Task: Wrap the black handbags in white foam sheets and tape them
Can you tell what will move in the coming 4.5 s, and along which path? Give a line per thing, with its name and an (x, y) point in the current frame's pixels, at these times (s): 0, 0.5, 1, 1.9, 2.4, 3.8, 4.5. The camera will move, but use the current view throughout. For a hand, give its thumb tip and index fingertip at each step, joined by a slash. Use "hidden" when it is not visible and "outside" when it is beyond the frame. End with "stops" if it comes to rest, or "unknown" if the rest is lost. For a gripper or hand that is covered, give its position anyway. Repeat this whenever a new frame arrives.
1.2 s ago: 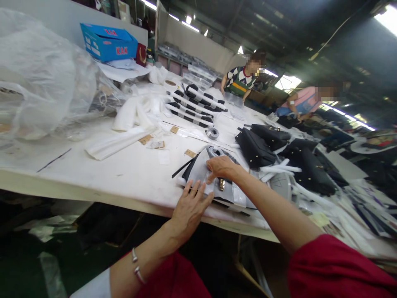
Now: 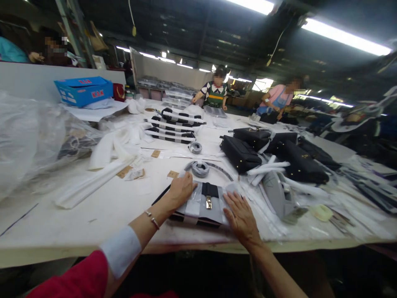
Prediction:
black handbag wrapped in white foam: (202, 201) (204, 199) (207, 202) (196, 207) (194, 208) (206, 198) (197, 213)
left hand: (196, 183)/(190, 179) (191, 179)/(189, 178) (169, 195)/(168, 197) (124, 216)/(133, 212) (153, 210)/(154, 209) (166, 188)/(166, 191) (162, 229)/(161, 219)
right hand: (226, 209)/(223, 195) (229, 204)/(225, 194) (246, 229)/(244, 213) (235, 223)/(235, 217) (243, 195)/(239, 196) (253, 194)/(250, 191) (266, 200)/(262, 201)

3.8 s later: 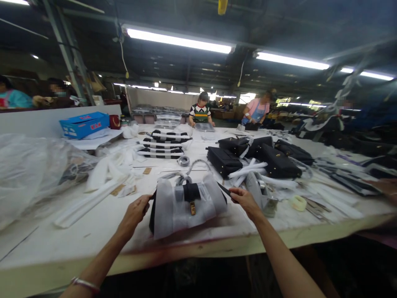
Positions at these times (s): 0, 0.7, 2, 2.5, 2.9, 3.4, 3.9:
black handbag wrapped in white foam: (188, 203) (181, 218) hidden hidden hidden (181, 218) (173, 215)
small white foam sleeve: hidden hidden hidden hidden (214, 178) (211, 167) (145, 263)
left hand: (150, 196)/(153, 201) (148, 235)/(149, 227) unknown
right hand: (228, 193)/(228, 191) (244, 198)/(242, 201) (237, 188)/(238, 187) (216, 184)/(215, 183) (218, 178)/(216, 179) (214, 166)/(215, 168) (155, 249)/(153, 255)

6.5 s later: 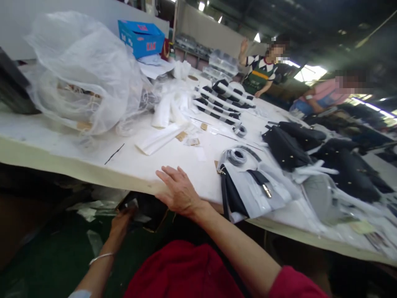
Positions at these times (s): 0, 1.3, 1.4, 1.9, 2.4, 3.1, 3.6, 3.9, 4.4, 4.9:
black handbag wrapped in white foam: (252, 190) (294, 214) (292, 215) (282, 210) (280, 207) (280, 207) (276, 207) (275, 200) (264, 202) (253, 203)
small white foam sleeve: (131, 205) (214, 258) (206, 263) (196, 269) (200, 269) (214, 274) (220, 238) (225, 227) hidden hidden
left hand: (134, 204)/(134, 207) (227, 246)/(216, 247) (220, 248)/(212, 249) (210, 252)/(206, 250) (216, 247)/(209, 245) (223, 249)/(217, 249) (232, 216)/(224, 223) (235, 203)/(229, 210) unknown
right hand: (157, 195)/(156, 173) (252, 226)/(248, 236) (249, 229)/(243, 236) (232, 224)/(227, 227) (229, 224)/(225, 227) (231, 226)/(226, 229) (244, 235)/(227, 229) (233, 255)/(224, 251) (297, 217)/(290, 210) (285, 214)/(279, 211)

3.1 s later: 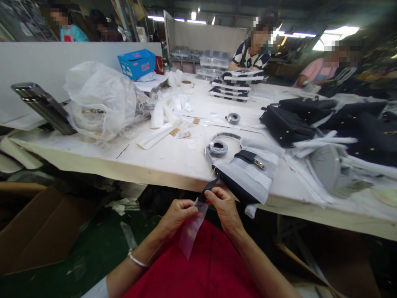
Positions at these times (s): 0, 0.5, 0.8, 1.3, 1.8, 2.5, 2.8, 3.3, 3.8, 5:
black handbag wrapped in white foam: (248, 171) (249, 173) (251, 168) (242, 172) (233, 175) (234, 173) (232, 171) (238, 172) (234, 170) hidden
small white foam sleeve: (193, 227) (202, 205) (208, 197) hidden hidden (179, 184) (182, 188) (187, 185) (188, 192) hidden
left hand: (201, 209)/(201, 213) (211, 185)/(209, 195) (216, 177)/(213, 184) unknown
right hand: (206, 192)/(207, 197) (220, 199)/(213, 200) (212, 216)/(209, 216) (269, 179)/(265, 175) (256, 177)/(251, 176) (197, 170)/(197, 170) (196, 169)/(192, 164) (196, 168)/(198, 171) (198, 169)/(201, 172) (358, 167)/(355, 172)

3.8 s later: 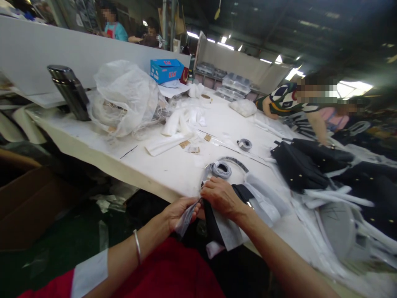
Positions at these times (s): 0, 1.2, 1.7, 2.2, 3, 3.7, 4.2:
black handbag wrapped in white foam: (243, 209) hidden (231, 205) (236, 210) (225, 211) (222, 214) (222, 217)
small white foam sleeve: (187, 219) hidden (188, 208) (188, 223) (194, 215) (192, 215) (191, 217)
right hand: (202, 194)/(205, 198) (379, 241)/(374, 245) outside/(396, 270) (358, 241)/(357, 243) (199, 194)/(203, 194) (201, 197)/(201, 198) (200, 199)/(206, 208)

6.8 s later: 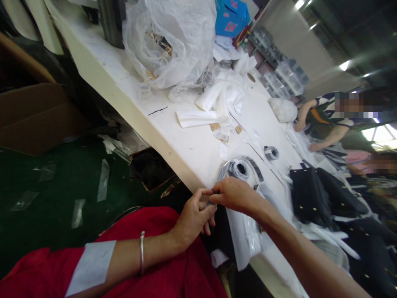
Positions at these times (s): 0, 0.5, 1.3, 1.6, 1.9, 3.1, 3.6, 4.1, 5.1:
black handbag wrapped in white foam: (247, 227) (246, 224) (254, 220) (250, 234) (257, 219) (250, 222) (256, 226) stops
small white foam sleeve: (207, 203) (209, 202) (202, 208) (212, 200) (210, 202) (212, 198) (210, 200) (211, 198) (215, 197)
left hand: (218, 204)/(213, 197) (216, 202)/(206, 195) (216, 201)/(213, 210) (217, 204)/(212, 212) (215, 202)/(211, 210) (221, 207)/(210, 197) (218, 205)/(212, 200) (212, 202)/(209, 202) (212, 201)/(205, 205)
right hand: (212, 196)/(217, 200) (214, 195)/(212, 200) (226, 217)/(220, 217) (222, 192)/(219, 195) (218, 208)/(219, 214) unknown

